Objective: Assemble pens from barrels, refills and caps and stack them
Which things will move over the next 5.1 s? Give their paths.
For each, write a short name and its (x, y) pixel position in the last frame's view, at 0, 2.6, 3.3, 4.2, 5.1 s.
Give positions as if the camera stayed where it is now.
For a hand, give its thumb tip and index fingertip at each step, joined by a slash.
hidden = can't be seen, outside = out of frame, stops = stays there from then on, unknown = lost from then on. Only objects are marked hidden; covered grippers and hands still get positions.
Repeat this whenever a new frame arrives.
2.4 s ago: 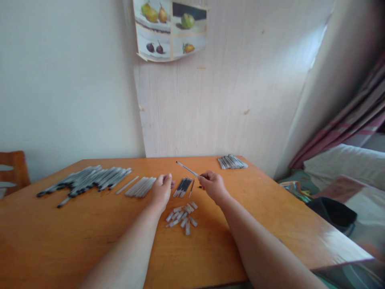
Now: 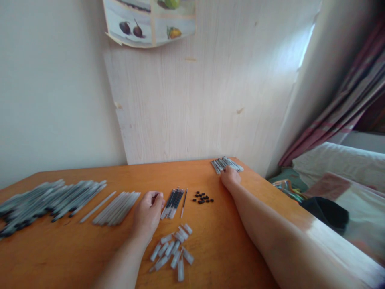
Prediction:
left hand: (162, 195)/(161, 197) (163, 195)/(161, 196) (162, 195)/(162, 196) (163, 195)/(163, 197) (138, 195)/(134, 193)
right hand: (223, 171)/(224, 173) (227, 170)/(224, 173) (229, 174)/(226, 176) (226, 187)/(223, 185) (225, 187)/(221, 184)

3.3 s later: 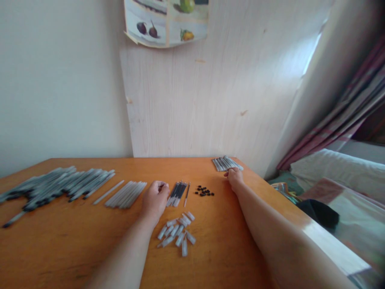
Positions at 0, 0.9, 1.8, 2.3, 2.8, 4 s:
left hand: (167, 185)/(166, 186) (168, 186)/(168, 187) (145, 184)/(142, 182) (137, 194)/(134, 191) (134, 197)/(132, 191) (141, 195)/(137, 194)
right hand: (229, 172)/(226, 173) (226, 182)/(223, 181) (225, 183)/(222, 180) (224, 183)/(220, 181) stops

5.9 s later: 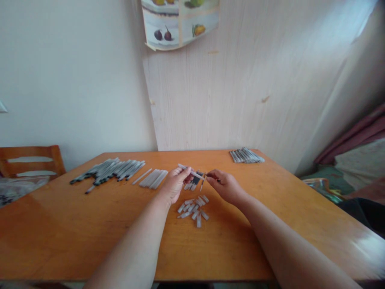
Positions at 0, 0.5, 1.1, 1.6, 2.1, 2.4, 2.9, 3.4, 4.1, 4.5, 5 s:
translucent pen barrel: (191, 172) (179, 172) (177, 171) (176, 171) (177, 172) (178, 172) (178, 173) (179, 173) (184, 176) (189, 178) (189, 180)
black ink refill: (202, 183) (202, 183) (202, 183) (202, 183) (202, 183) (202, 183) (203, 183) (202, 182) (199, 168) (196, 165) (195, 171)
left hand: (191, 169)/(193, 172) (178, 165)/(178, 171) (176, 165)/(176, 171) (175, 166)/(176, 171) (176, 166)/(177, 172) (177, 166)/(178, 172) (177, 167)/(178, 172) (177, 167)/(178, 173) (185, 167)/(185, 172) (191, 170)/(192, 174) (193, 172)/(193, 176)
right hand: (209, 180)/(207, 180) (217, 182)/(214, 180) (208, 180)/(206, 180) (209, 170)/(210, 172) (208, 174)/(208, 175) (206, 175)/(206, 175) (204, 174)/(205, 174) (205, 175)/(206, 176) (205, 160)/(208, 158) (203, 158)/(205, 158) (200, 172)/(197, 169)

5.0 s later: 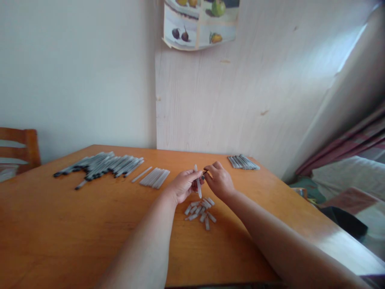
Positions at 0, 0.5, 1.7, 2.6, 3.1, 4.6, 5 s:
black ink refill: (205, 173) (231, 165) (223, 169) (208, 179) hidden hidden hidden
left hand: (203, 173)/(201, 177) (202, 172)/(204, 174) (212, 184)/(213, 186) (211, 183)/(212, 187) (207, 180)/(209, 183) (207, 180)/(207, 183) (209, 183)/(209, 186)
right hand: (207, 174)/(204, 171) (226, 165)/(223, 167) (224, 166)/(222, 166) (221, 167)/(216, 168) (220, 180)/(218, 179) (225, 189)/(225, 189) (219, 182)/(219, 181)

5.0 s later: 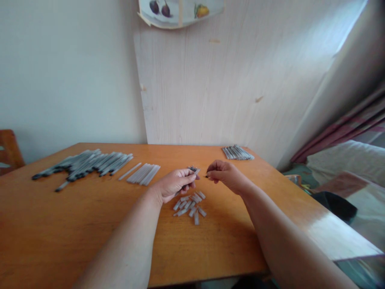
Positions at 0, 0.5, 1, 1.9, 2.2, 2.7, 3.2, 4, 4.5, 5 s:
left hand: (197, 177)/(198, 180) (199, 180)/(199, 183) (200, 181)/(199, 184) stops

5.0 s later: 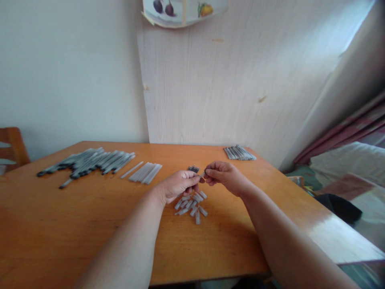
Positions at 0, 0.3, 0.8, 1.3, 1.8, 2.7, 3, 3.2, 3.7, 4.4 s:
right hand: (206, 172)/(207, 175) (206, 172)/(209, 176) (208, 164)/(212, 180) (205, 169)/(212, 179) (207, 170)/(210, 176) (207, 166)/(211, 179) (206, 171)/(210, 179) (207, 167)/(211, 179) (205, 169)/(209, 177) (207, 163)/(211, 172)

